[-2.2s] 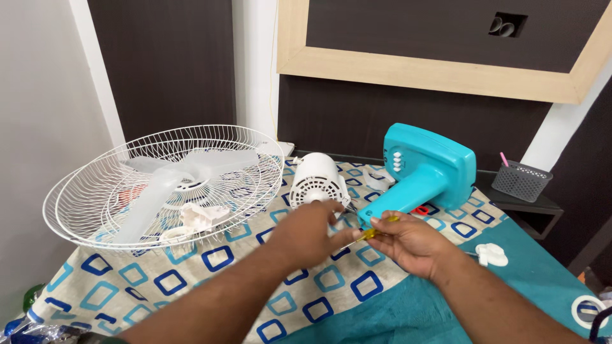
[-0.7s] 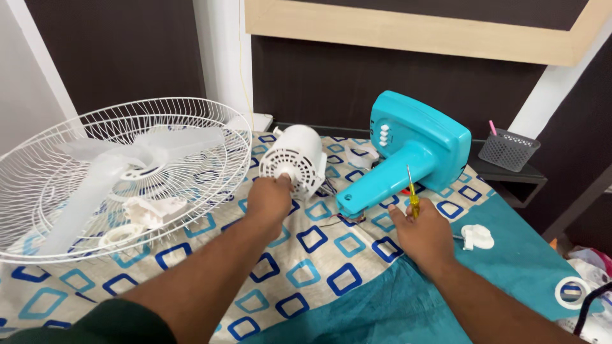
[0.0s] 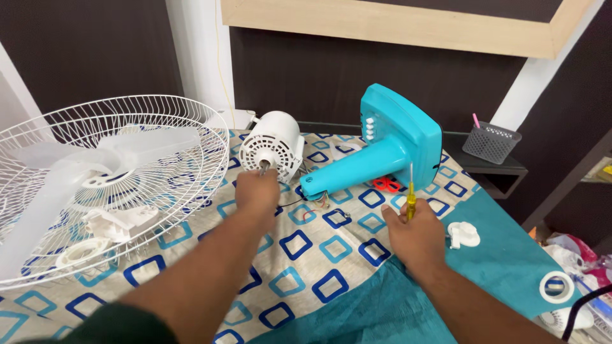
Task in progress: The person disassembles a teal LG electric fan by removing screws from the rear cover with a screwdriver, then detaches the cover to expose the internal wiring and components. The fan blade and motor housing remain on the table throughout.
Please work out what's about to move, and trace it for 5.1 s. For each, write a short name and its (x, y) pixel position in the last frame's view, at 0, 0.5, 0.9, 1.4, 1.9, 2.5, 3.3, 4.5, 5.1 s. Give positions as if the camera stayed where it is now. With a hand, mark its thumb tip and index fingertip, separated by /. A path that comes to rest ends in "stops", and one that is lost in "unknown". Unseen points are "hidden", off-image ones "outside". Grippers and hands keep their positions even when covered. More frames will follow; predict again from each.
yellow-handled screwdriver: (411, 198) (418, 198) (447, 202) (472, 208) (450, 225) (443, 223) (374, 274) (380, 250) (378, 252)
teal fan base with black bottom cover: (394, 145) (397, 143) (407, 144) (423, 161) (443, 172) (394, 168) (385, 178) (384, 180) (391, 180)
left hand: (273, 167)/(267, 175) (354, 186)/(336, 143) (353, 186)/(351, 157) (333, 176)/(363, 136) (342, 156)/(380, 111) (353, 218)/(328, 174) (344, 239)/(335, 193) (341, 241)/(341, 202) (347, 215)/(343, 212)
right hand: (384, 209)/(403, 218) (390, 207)/(409, 216) (422, 197)/(431, 209) (461, 199)/(447, 203) (466, 194)/(440, 186) (415, 207)/(404, 204) (362, 262)/(360, 273) (380, 242)/(363, 251) (369, 250)/(367, 253)

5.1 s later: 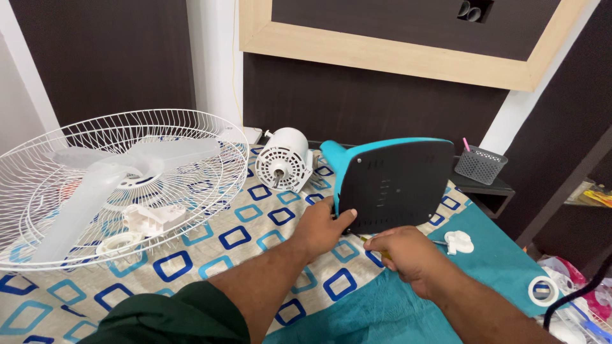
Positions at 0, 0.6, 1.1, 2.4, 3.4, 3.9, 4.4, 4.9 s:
yellow-handled screwdriver: (379, 247) (373, 248) (375, 243) (377, 239) (413, 242) stops
left hand: (353, 213)/(349, 212) (352, 210)/(346, 214) (350, 210)/(345, 214) (350, 210)/(347, 213) (347, 200)/(351, 209) stops
right hand: (371, 245)/(369, 248) (367, 255)/(376, 241) (368, 251)/(384, 245) (370, 245)/(374, 222) (345, 232)/(355, 242) (345, 233)/(353, 227) (341, 234)/(351, 225) (341, 235)/(355, 227)

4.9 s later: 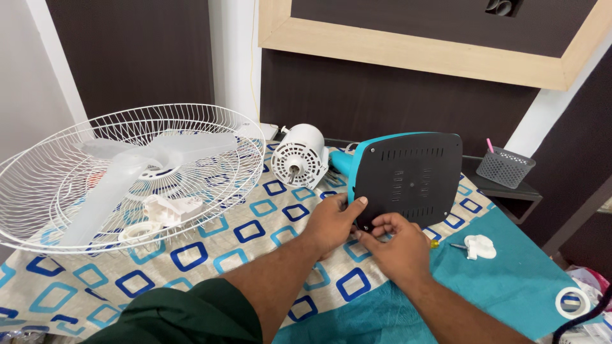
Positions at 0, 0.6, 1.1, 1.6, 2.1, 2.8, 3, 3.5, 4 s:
yellow-handled screwdriver: (433, 244) (433, 243) (436, 244) (435, 245) (434, 249) (404, 244) (406, 243) (398, 220) (397, 188)
small silver screw: (364, 228) (364, 228) (369, 232) (362, 230) (359, 243) hidden hidden hidden hidden
left hand: (362, 199)/(364, 210) (364, 198)/(365, 211) (365, 200)/(365, 208) (355, 210)/(347, 219) (357, 238)/(356, 241) (288, 222)/(283, 209) (312, 215)/(306, 201) (352, 184)/(339, 155) (373, 180)/(373, 136)
right hand: (358, 234)/(372, 226) (361, 234)/(371, 240) (368, 235)/(372, 234) (367, 235)/(365, 233) (362, 247)/(362, 245) (380, 242)/(375, 234) (395, 248)/(392, 234) (396, 227)/(394, 224) (400, 175)/(383, 180)

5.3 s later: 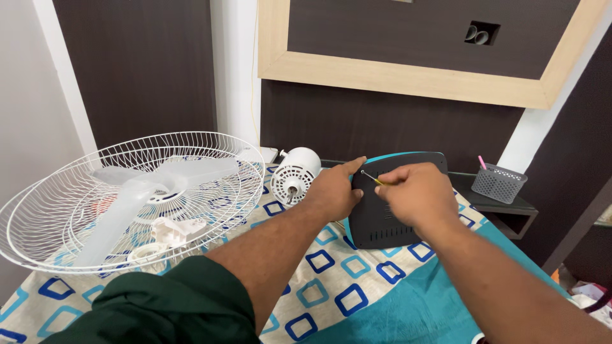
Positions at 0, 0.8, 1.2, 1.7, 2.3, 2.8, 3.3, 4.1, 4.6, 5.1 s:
yellow-handled screwdriver: (381, 183) (391, 186) (389, 184) (389, 185) (399, 204) (400, 227) stops
small silver screw: (362, 172) (362, 173) (361, 174) (362, 173) (363, 173) (365, 170) (369, 171) (373, 171) stops
left hand: (359, 194)/(363, 156) (359, 196)/(360, 155) (359, 196)/(360, 156) (360, 196)/(360, 156) (359, 196)/(358, 156) (362, 174)/(370, 162) (368, 174)/(362, 171) (374, 172)/(365, 170) (377, 167)/(362, 168) (378, 167)/(363, 165)
right hand: (381, 192)/(386, 184) (373, 178)/(391, 186) (382, 186)/(384, 183) (381, 190)/(389, 178) (380, 202)/(386, 211) (378, 229)/(389, 238) stops

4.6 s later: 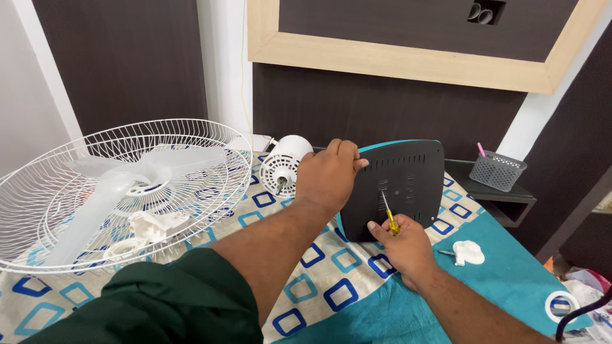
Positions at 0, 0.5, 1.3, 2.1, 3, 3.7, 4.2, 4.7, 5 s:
yellow-handled screwdriver: (391, 220) (391, 220) (391, 221) (400, 222) (431, 225) (437, 224) (427, 223) (424, 224) (418, 222)
teal fan base with black bottom cover: (391, 188) (391, 189) (387, 189) (387, 188) (393, 187) (381, 164) (385, 172) stops
left hand: (367, 160)/(351, 160) (368, 160)/(353, 157) (287, 207)/(278, 209) (284, 227)/(273, 215) (357, 211)/(341, 193) (336, 160)/(328, 143) (352, 151)/(325, 134) (374, 204)/(356, 174) (376, 231)/(360, 200)
right hand: (369, 225)/(380, 235) (369, 225)/(380, 234) (370, 225)/(381, 237) (376, 225)/(384, 235) (418, 215)/(409, 222) (427, 215)/(418, 225) (407, 214)/(407, 227) (401, 218)/(410, 215) (397, 223)/(405, 211)

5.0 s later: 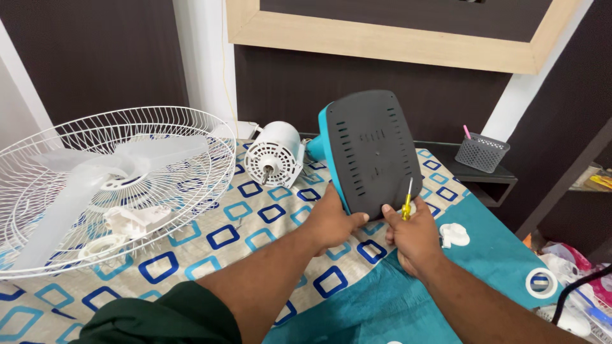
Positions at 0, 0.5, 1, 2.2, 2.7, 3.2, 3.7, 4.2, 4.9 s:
yellow-handled screwdriver: (406, 206) (406, 208) (396, 210) (370, 248) (378, 237) (369, 226) (367, 224) (372, 221) (378, 224)
left hand: (365, 217)/(348, 186) (339, 226)/(329, 186) (348, 220)/(339, 203) (345, 224)/(335, 219) stops
right hand: (386, 208)/(394, 196) (387, 208)/(392, 201) (388, 213)/(386, 199) (373, 237)/(352, 239) (379, 229)/(359, 236) (370, 229)/(367, 228) (369, 220)/(382, 238) (375, 214)/(386, 228) (376, 236)/(377, 218)

